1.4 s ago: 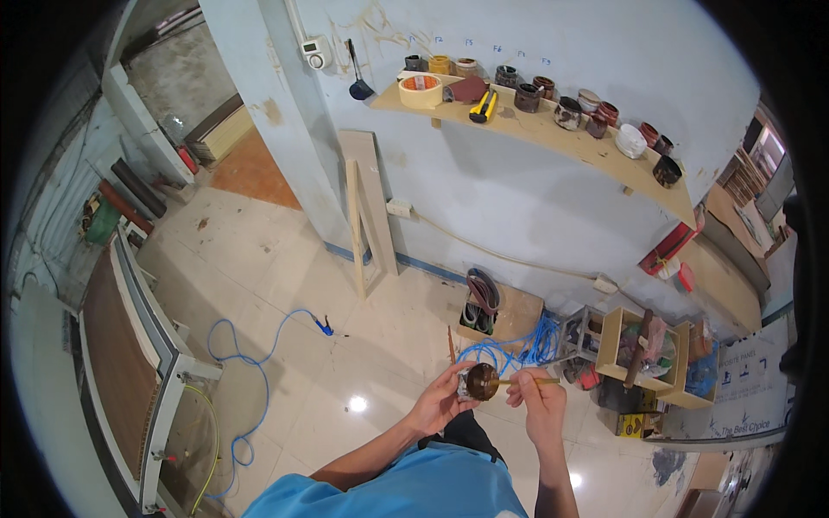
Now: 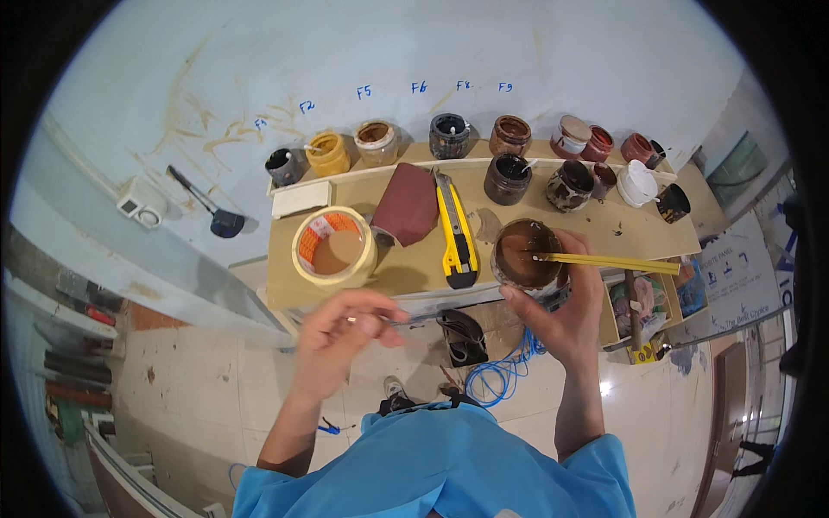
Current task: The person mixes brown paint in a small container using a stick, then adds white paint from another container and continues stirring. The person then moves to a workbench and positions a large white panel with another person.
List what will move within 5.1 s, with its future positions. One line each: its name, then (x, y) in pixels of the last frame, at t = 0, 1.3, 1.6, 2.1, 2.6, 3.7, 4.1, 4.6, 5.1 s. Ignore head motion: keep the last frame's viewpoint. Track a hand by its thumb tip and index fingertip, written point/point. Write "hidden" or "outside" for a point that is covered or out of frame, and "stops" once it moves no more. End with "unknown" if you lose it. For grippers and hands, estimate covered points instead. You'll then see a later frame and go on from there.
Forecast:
paint-stained mixing cup of brown paint: (528, 256) (523, 226) (524, 228) (523, 225) (523, 231) (510, 229) (507, 236) (509, 235) (506, 228)
long yellow-handled brush: (602, 262) (576, 234) (578, 244) (576, 237) (576, 248) (563, 249) (561, 253) (558, 262) (559, 250)
yellow paint jar: (328, 154) (333, 154) (329, 146) (331, 143) (307, 138) (329, 142) (334, 147) (337, 148) (340, 150)
left hand: (369, 318)/(387, 304) (335, 177)/(319, 132) (334, 166)/(310, 129) (338, 163)/(315, 130) (321, 160)/(293, 123) (334, 161)/(312, 129) (338, 163)/(317, 133) (338, 167)/(317, 128) (303, 205)/(284, 173)
right hand: (507, 290)/(543, 235) (508, 256)/(535, 215) (511, 258)/(538, 216) (508, 254)/(539, 213) (501, 260)/(530, 220) (495, 260)/(525, 203) (495, 270)/(523, 206) (497, 272)/(522, 208) (498, 262)/(524, 207)

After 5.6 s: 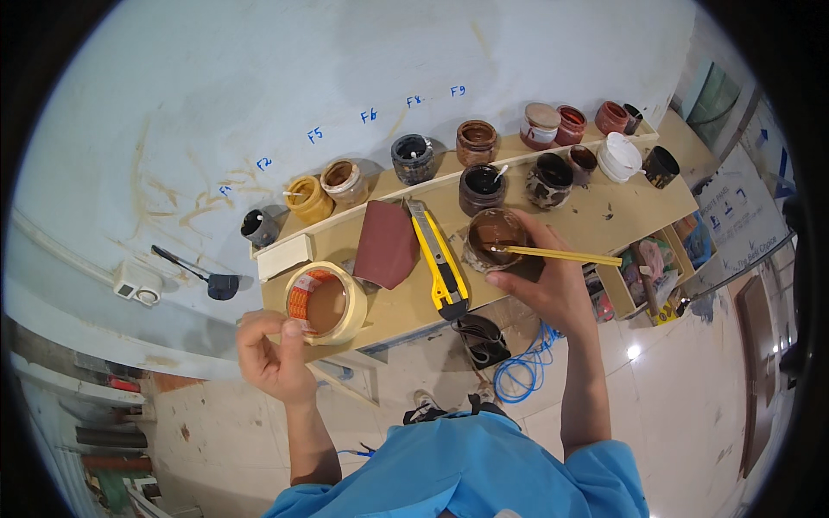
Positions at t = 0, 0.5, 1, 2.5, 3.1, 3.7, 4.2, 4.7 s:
paint-stained mixing cup of brown paint: (495, 240) (494, 239) (498, 241) (496, 240) (498, 241) (499, 241) (519, 240) (514, 236)
long yellow-handled brush: (554, 254) (554, 254) (557, 254) (552, 262) (554, 263) (555, 273) (569, 269) (558, 271)
left hand: (289, 320)/(278, 325) (248, 330)/(265, 351) (267, 329)/(280, 354) (278, 327)/(289, 350) (286, 331)/(292, 355) (293, 342)/(289, 349) (264, 328)/(250, 328) (482, 150)/(446, 110)
right hand: (490, 281)/(512, 214) (489, 282)/(510, 212) (497, 282)/(510, 216) (487, 284)/(508, 214) (490, 284)/(513, 214) (490, 280)/(514, 223) (510, 288)/(526, 225) (505, 281)/(524, 213)

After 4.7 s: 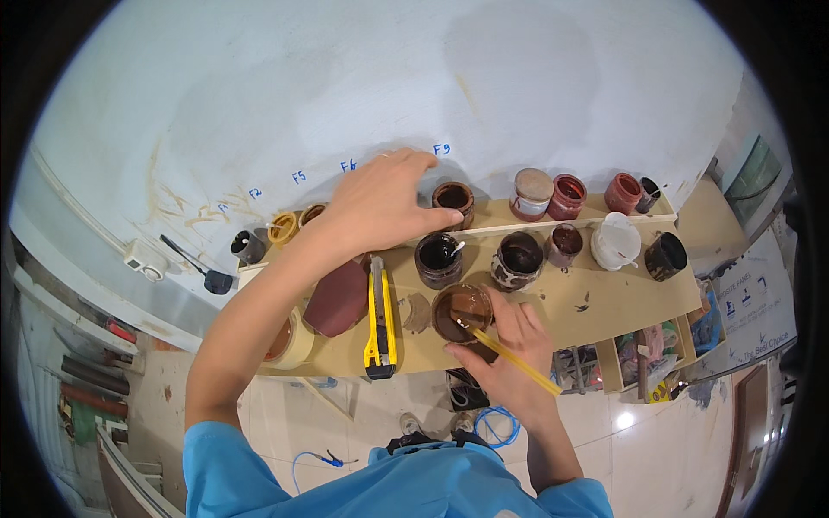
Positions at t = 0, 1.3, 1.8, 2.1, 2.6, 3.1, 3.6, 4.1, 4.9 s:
paint-stained mixing cup of brown paint: (462, 313) (470, 311) (463, 312) (463, 312) (463, 312) (463, 312) (463, 312) (463, 312) (474, 327)
long yellow-handled brush: (506, 355) (520, 347) (520, 346) (537, 343) (558, 317) (565, 315) (549, 324) (533, 323) (538, 350)
brown paint jar: (452, 203) (433, 178) (423, 187) (383, 206) (397, 256) (404, 255) (461, 172) (462, 196) (456, 206)
left hand: (455, 217)/(431, 167) (427, 203)/(432, 138) (413, 213)/(417, 151) (377, 236)/(376, 170) (387, 281)/(391, 223) (401, 282)/(399, 222) (463, 203)/(452, 151) (458, 219)/(454, 180) (418, 268)/(412, 210)
right hand: (452, 351)/(486, 289) (453, 351)/(497, 285) (473, 353)/(513, 294) (526, 345)/(517, 327) (590, 322)/(562, 306) (606, 329)/(580, 311) (548, 328)/(534, 313) (495, 331)/(516, 291) (465, 361)/(491, 298)

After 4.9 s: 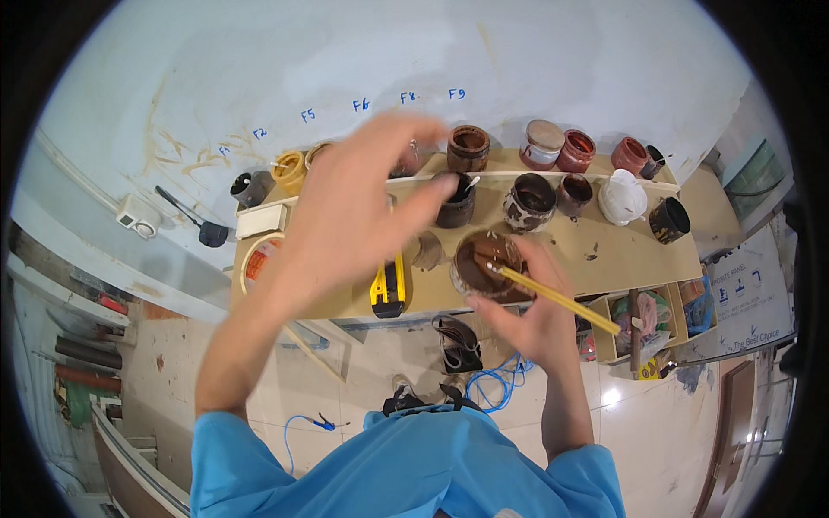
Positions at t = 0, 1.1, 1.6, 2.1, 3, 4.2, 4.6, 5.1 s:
paint-stained mixing cup of brown paint: (488, 264) (498, 365) (506, 353) (498, 343) (439, 378) (465, 381) (483, 384) (486, 383)
long yellow-handled brush: (549, 295) (548, 369) (566, 358) (558, 360) (489, 415) (521, 398) (540, 398) (541, 405)
left hand: (434, 199)/(430, 142) (492, 387)/(491, 337) (493, 374)/(498, 326) (497, 366)/(492, 316) (445, 391)/(437, 344) (470, 393)/(460, 349) (484, 397)/(475, 351) (486, 395)/(476, 349)
right hand: (475, 304)/(503, 240) (531, 369)/(532, 359) (554, 355)/(548, 353) (553, 352)/(546, 348) (477, 408)/(477, 403) (518, 393)/(509, 387) (541, 394)/(527, 390) (542, 399)/(529, 393)

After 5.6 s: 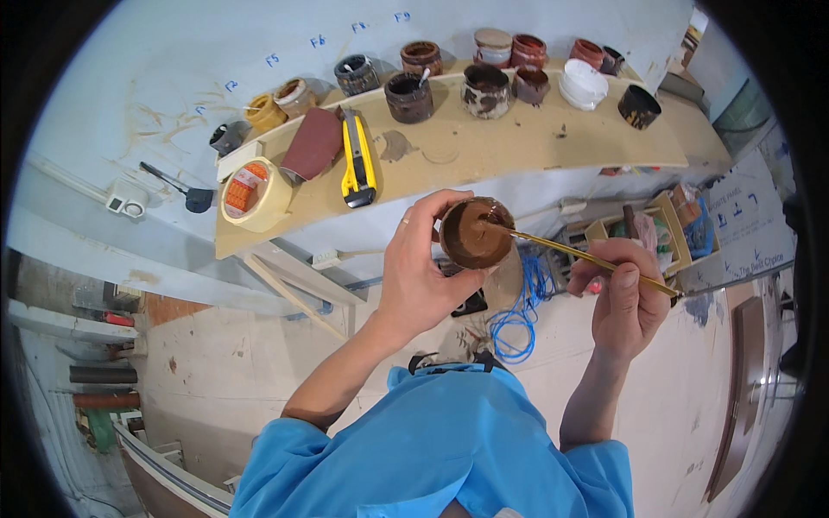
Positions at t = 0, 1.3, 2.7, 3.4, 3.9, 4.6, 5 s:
paint-stained mixing cup of brown paint: (475, 233) (463, 129) stops
long yellow-handled brush: (580, 255) (530, 126) hidden (486, 101) stops
black paint jar: (409, 98) (409, 98) (433, 121) (418, 103) (407, 96) (420, 96) (443, 98)
small white paint-coated stick: (424, 76) (424, 76) (473, 113) (501, 97) (504, 116) (504, 126) (481, 104)
left hand: (486, 267)/(462, 200) (409, 126)/(368, 86) (433, 156)/(423, 83) (424, 132)/(406, 72) (408, 123)/(395, 64) (421, 125)/(410, 63) (435, 126)/(435, 60)
right hand: (625, 269)/(593, 247) (519, 138)/(509, 112) (481, 113)/(483, 98) (519, 86)/(519, 87) (535, 111)/(538, 104) (534, 120)/(537, 113) (498, 94)/(496, 84)

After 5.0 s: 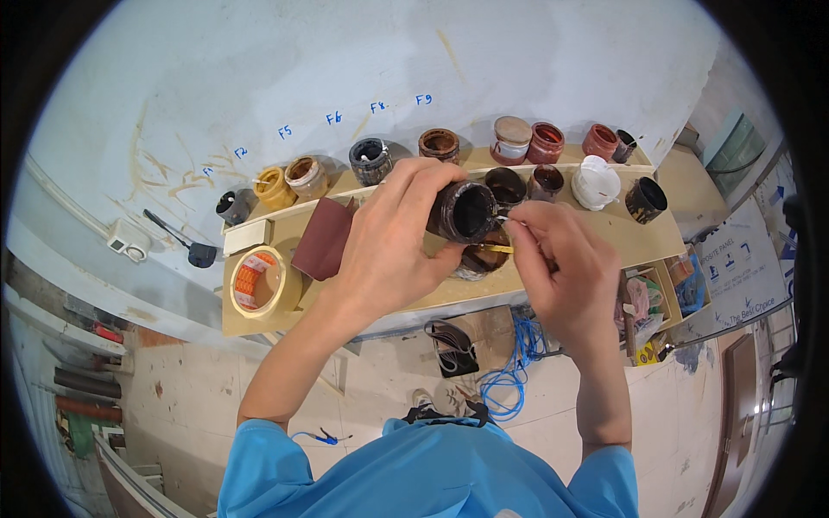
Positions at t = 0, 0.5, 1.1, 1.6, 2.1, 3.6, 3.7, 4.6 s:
black paint jar: (461, 211) (444, 209) (422, 200) (429, 202) (469, 213) (427, 202) (428, 201) (419, 201)
small white paint-coated stick: (497, 218) (501, 209) (516, 229) (505, 246) (494, 222) (519, 234) (525, 226) (436, 189)
left hand: (450, 239)/(460, 174) (439, 239)/(441, 174) (420, 233)/(420, 171) (429, 231)/(427, 169) (455, 241)/(466, 179) (430, 231)/(426, 169) (431, 231)/(428, 169) (423, 227)/(395, 176)
right hand: (520, 223)/(520, 214) (541, 218)/(538, 215) (551, 243)/(554, 235) (536, 255)/(538, 247) (506, 229)/(511, 221) (547, 247)/(551, 238) (550, 240)/(553, 231) (518, 280)/(532, 242)

